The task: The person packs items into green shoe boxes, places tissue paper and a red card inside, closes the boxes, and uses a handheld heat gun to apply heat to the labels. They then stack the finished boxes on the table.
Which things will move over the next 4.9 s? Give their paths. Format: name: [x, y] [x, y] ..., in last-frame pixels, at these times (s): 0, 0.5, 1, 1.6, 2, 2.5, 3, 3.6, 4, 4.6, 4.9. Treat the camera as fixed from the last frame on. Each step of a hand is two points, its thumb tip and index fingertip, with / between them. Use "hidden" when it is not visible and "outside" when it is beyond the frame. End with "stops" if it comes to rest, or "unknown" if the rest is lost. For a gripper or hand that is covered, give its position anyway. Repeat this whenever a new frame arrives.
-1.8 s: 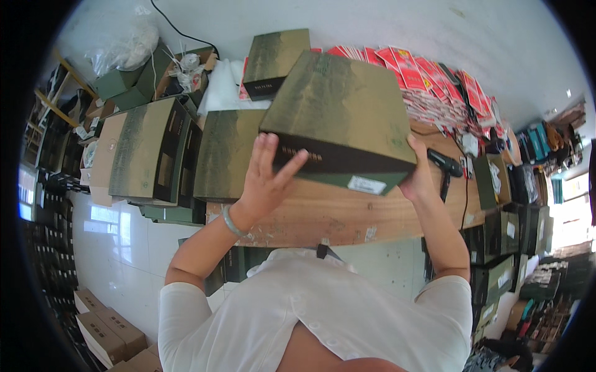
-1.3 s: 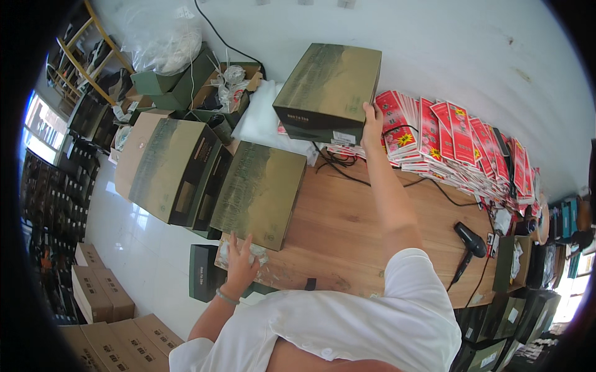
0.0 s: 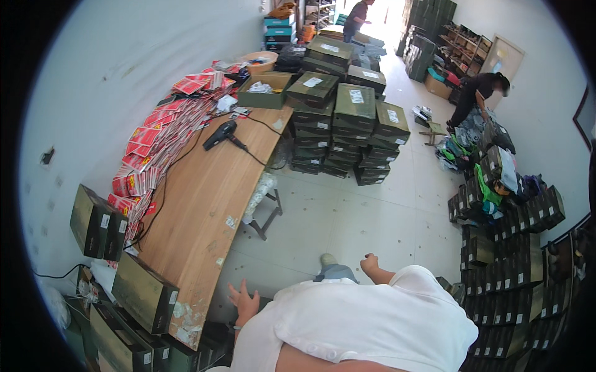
plain olive green shoe box: outside outside outside outside outside outside outside outside outside outside [229, 359]
left hand: [258, 294]/[242, 279] [276, 296]/[261, 292] [303, 257]/[288, 249] [288, 278]/[280, 274] [263, 294]/[259, 293] [281, 286]/[272, 290] [307, 317]/[300, 323] [267, 368]/outside [264, 370]/outside outside/[263, 370] outside/[264, 371]
right hand: [363, 262]/[366, 256] [391, 255]/[394, 250] [407, 274]/[406, 274] [406, 271]/[408, 271] [385, 256]/[388, 255] [369, 213]/[368, 212] [292, 185]/[290, 180] [314, 242]/[311, 233] [314, 238]/[312, 229] [309, 255]/[306, 244] [302, 248]/[299, 240]

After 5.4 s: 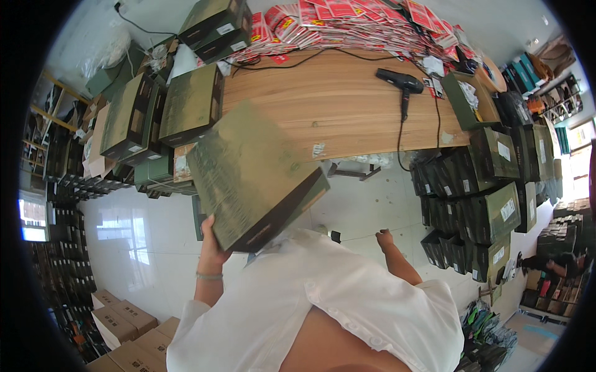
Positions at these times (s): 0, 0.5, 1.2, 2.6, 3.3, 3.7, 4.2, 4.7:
plain olive green shoe box: [256, 177] [289, 139] [281, 124] [274, 89] [262, 103] [261, 101] [259, 105] [262, 84]
left hand: [209, 215]/[231, 208] [279, 177]/[280, 175] [236, 155]/[232, 149] [236, 142]/[232, 131] [226, 159]/[221, 147] [226, 153]/[220, 148] [219, 143]/[204, 136] [330, 156]/[328, 135]
right hand: [375, 233]/[380, 230] [358, 192]/[361, 187] [328, 140]/[327, 149] [277, 77]/[288, 67] [260, 95]/[273, 88] [269, 94]/[273, 86] [347, 149]/[353, 143] [403, 219]/[410, 216]

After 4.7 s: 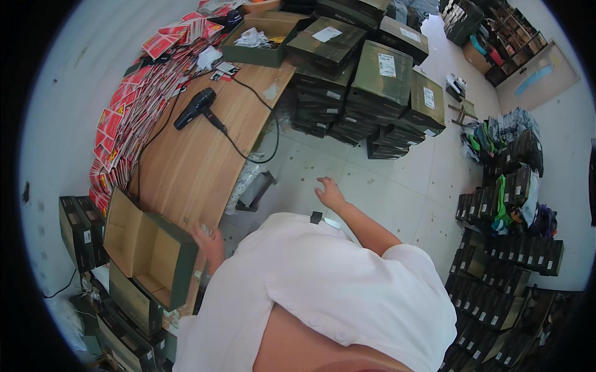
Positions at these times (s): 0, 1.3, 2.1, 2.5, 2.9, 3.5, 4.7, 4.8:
taped green shoe box with shipping label: [326, 44] [326, 44] [328, 50] [327, 57] [308, 40] [239, 102] [211, 163] [212, 165]
black heat gun: [197, 109] [189, 92] [187, 79] stops
left hand: [214, 228]/[195, 220] [224, 108]/[210, 111] [293, 56]/[292, 65] [289, 64]/[288, 68] [294, 41]/[272, 35] [233, 157]/[201, 132] [188, 200]/[195, 198] [199, 205]/[204, 205]
right hand: [315, 190]/[318, 179] [338, 101]/[341, 101] [365, 40]/[373, 46] [359, 41]/[368, 50] [357, 36]/[347, 39] [261, 69]/[249, 73] [240, 115]/[241, 124] [240, 116]/[240, 125]

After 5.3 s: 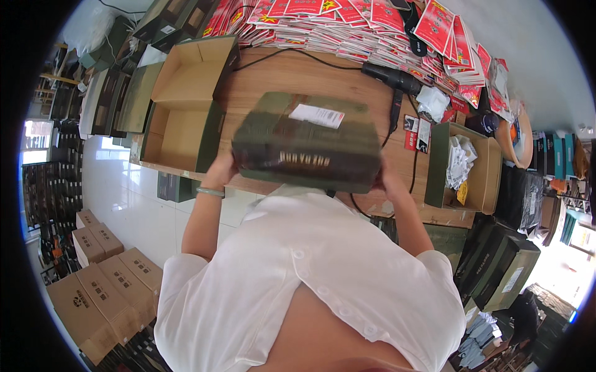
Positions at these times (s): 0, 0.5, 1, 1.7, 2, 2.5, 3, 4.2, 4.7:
taped green shoe box with shipping label: [307, 141] [317, 109] [316, 102] [320, 113] [329, 98] stops
white patterned tissue paper: hidden [307, 133] [303, 125] [265, 44] [270, 41] [221, 90] [186, 123] [191, 102] [185, 108]
left hand: [235, 136]/[247, 139] [260, 159]/[262, 156] [263, 172]/[261, 163] [281, 109]/[253, 69] [260, 73]/[251, 58] [157, 121]/[154, 111] [143, 149]/[147, 153] [159, 146]/[159, 149] [158, 144]/[160, 149]
right hand: [382, 151]/[365, 159] [332, 160]/[334, 147] [317, 129]/[320, 127] outside unknown

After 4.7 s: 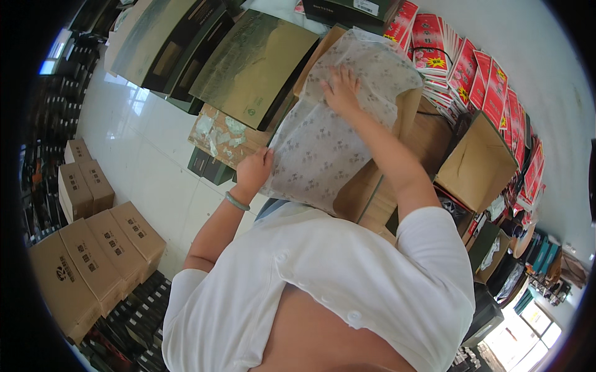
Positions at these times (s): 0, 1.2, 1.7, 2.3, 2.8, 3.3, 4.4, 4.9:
white patterned tissue paper: [333, 126] [344, 116] [345, 122] [345, 121] [345, 123] [346, 126] [340, 124] [339, 127]
left hand: [271, 152]/[266, 155] [281, 156]/[276, 155] [306, 125]/[295, 114] [299, 118]/[293, 115] [289, 128]/[288, 129] [315, 127]/[313, 106] [306, 145]/[306, 127] [297, 154]/[305, 130]
right hand: [326, 84]/[333, 69] [349, 175]/[361, 149] [359, 155]/[375, 136] [373, 141]/[384, 125] [383, 141]/[386, 128] [386, 143]/[387, 130] [337, 169]/[352, 149] [341, 177]/[351, 154]

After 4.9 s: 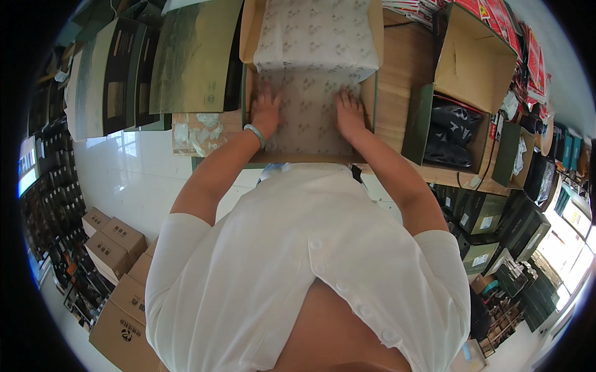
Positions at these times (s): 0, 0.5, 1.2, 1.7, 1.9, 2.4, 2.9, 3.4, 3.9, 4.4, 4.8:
left hand: [282, 116]/[279, 90] [261, 125]/[272, 104] [271, 132]/[272, 102] [268, 150]/[278, 107] [266, 153]/[277, 110] [275, 132]/[277, 96] [265, 134]/[274, 103] [273, 108]/[269, 87] [281, 95]/[260, 76] [267, 108]/[263, 85] [263, 133]/[243, 116]
right hand: [336, 120]/[337, 94] [345, 130]/[337, 103] [352, 136]/[337, 102] [350, 134]/[337, 109] [346, 136]/[337, 111] [342, 126]/[336, 95] [340, 145]/[336, 104] [334, 102]/[340, 87] [344, 95]/[348, 84] [382, 110]/[391, 95] [442, 159]/[454, 139]

